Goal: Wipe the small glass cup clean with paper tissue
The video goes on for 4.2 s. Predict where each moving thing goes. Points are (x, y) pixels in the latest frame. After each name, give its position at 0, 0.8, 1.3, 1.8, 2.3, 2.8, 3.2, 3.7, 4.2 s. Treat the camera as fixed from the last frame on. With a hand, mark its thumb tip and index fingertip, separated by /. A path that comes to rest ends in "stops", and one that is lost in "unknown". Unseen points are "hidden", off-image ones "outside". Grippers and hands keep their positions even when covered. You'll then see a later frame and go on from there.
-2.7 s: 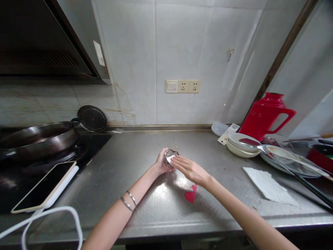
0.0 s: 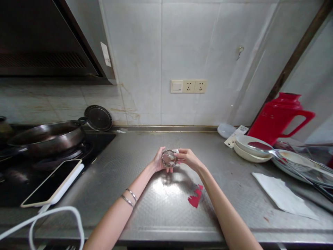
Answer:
small clear glass cup: (169, 158) (174, 153) (167, 153) (170, 158) (166, 154) (170, 158) (170, 157) (170, 156) (168, 154)
small folded white tissue: (176, 151) (182, 149) (173, 150) (170, 147) (168, 153) (168, 148) (173, 151) (173, 147) (170, 151)
left hand: (166, 148)/(178, 158) (179, 164)/(170, 147) (175, 159)/(165, 147) (174, 166)/(170, 148) (173, 162)/(166, 147) (176, 166)/(171, 150) (177, 165)/(171, 150) (178, 166)/(171, 148) (175, 160)/(167, 147)
right hand: (174, 154)/(172, 154) (177, 150)/(177, 153) (170, 153)/(168, 150) (174, 151)/(169, 148) (173, 153)/(168, 152) (172, 153)/(167, 150) (177, 152)/(171, 153) stops

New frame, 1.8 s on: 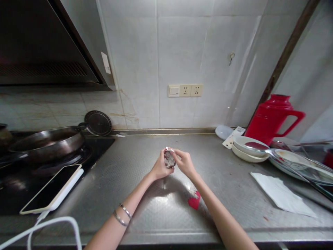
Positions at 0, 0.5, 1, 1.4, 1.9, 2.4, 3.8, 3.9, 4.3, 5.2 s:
small clear glass cup: (169, 160) (165, 157) (169, 160) (169, 159) (169, 158) (167, 156) (168, 155) (168, 155) (164, 153) (166, 155)
small folded white tissue: (168, 149) (167, 155) (166, 150) (171, 153) (171, 149) (168, 152) (174, 146) (169, 148) (168, 151) (172, 149)
left hand: (173, 168)/(169, 150) (172, 164)/(165, 149) (175, 168)/(170, 152) (176, 166)/(170, 152) (177, 168)/(170, 150) (174, 162)/(166, 149) (176, 161)/(167, 150) (176, 162)/(168, 150) (173, 157)/(164, 149) (174, 162)/(166, 150)

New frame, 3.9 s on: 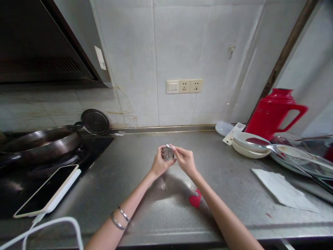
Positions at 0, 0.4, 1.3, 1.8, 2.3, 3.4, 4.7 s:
small clear glass cup: (168, 153) (163, 151) (166, 153) (168, 155) (165, 157) (166, 159) (170, 163)
small folded white tissue: (169, 146) (168, 148) (171, 146) (174, 147) (171, 150) (173, 156) (172, 149)
left hand: (176, 160)/(167, 148) (173, 155)/(163, 147) (173, 160)/(165, 148) (175, 168)/(163, 142) (174, 167)/(165, 150) (174, 168)/(165, 152) (178, 174)/(170, 155)
right hand: (174, 149)/(169, 147) (173, 154)/(167, 150) (168, 156)/(165, 147) (169, 151)/(169, 149) (172, 147)/(170, 155) (171, 162)/(169, 156) (174, 150)/(169, 148)

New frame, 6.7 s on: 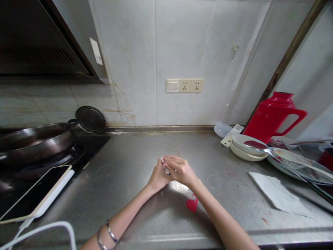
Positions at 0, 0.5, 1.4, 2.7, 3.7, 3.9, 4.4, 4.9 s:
small folded white tissue: (162, 159) (169, 156) (174, 152) (165, 158) (164, 158) (163, 161) (171, 153) (169, 157)
left hand: (177, 175)/(170, 162) (175, 172)/(165, 157) (176, 179)/(163, 149) (173, 173)/(164, 154) (173, 174)/(167, 156) stops
right hand: (166, 166)/(160, 165) (173, 156)/(168, 158) (169, 156)/(167, 156) (171, 160)/(165, 159) (169, 161)/(163, 160) (167, 167)/(161, 167) (176, 154)/(170, 155) (173, 157)/(167, 160)

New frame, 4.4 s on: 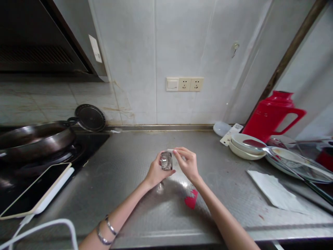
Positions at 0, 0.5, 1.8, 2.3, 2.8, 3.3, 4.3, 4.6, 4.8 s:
small folded white tissue: (170, 151) (168, 155) (164, 155) (174, 148) (168, 149) (169, 152) (167, 156) (168, 153) (165, 156)
right hand: (175, 152)/(169, 153) (172, 155)/(167, 158) (169, 160)/(163, 159) (176, 150)/(172, 149) (166, 162)/(164, 150) (169, 152)/(166, 156) (172, 157)/(165, 158) (173, 154)/(167, 154) (170, 158)/(164, 159)

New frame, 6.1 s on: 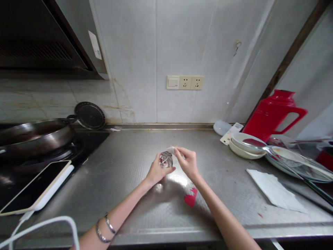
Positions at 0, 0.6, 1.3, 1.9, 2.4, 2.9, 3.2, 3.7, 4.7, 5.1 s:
small folded white tissue: (171, 149) (162, 159) (172, 148) (163, 153) (170, 149) (171, 149) (168, 150) (170, 149) (166, 152) (168, 152)
left hand: (175, 168)/(167, 155) (173, 167)/(168, 159) (174, 163)/(167, 157) (171, 159)/(164, 154) (174, 168)/(166, 152) (174, 174)/(162, 145) (172, 173)/(166, 148) (174, 174)/(168, 153) (174, 173)/(168, 153) (173, 171)/(166, 152)
right hand: (174, 151)/(169, 152) (166, 164)/(161, 163) (177, 148)/(172, 148) (169, 158)/(163, 155) (173, 147)/(168, 150) (166, 154)/(164, 150) (169, 149)/(165, 155) (173, 149)/(170, 150) (171, 154)/(165, 153) (173, 154)/(167, 155)

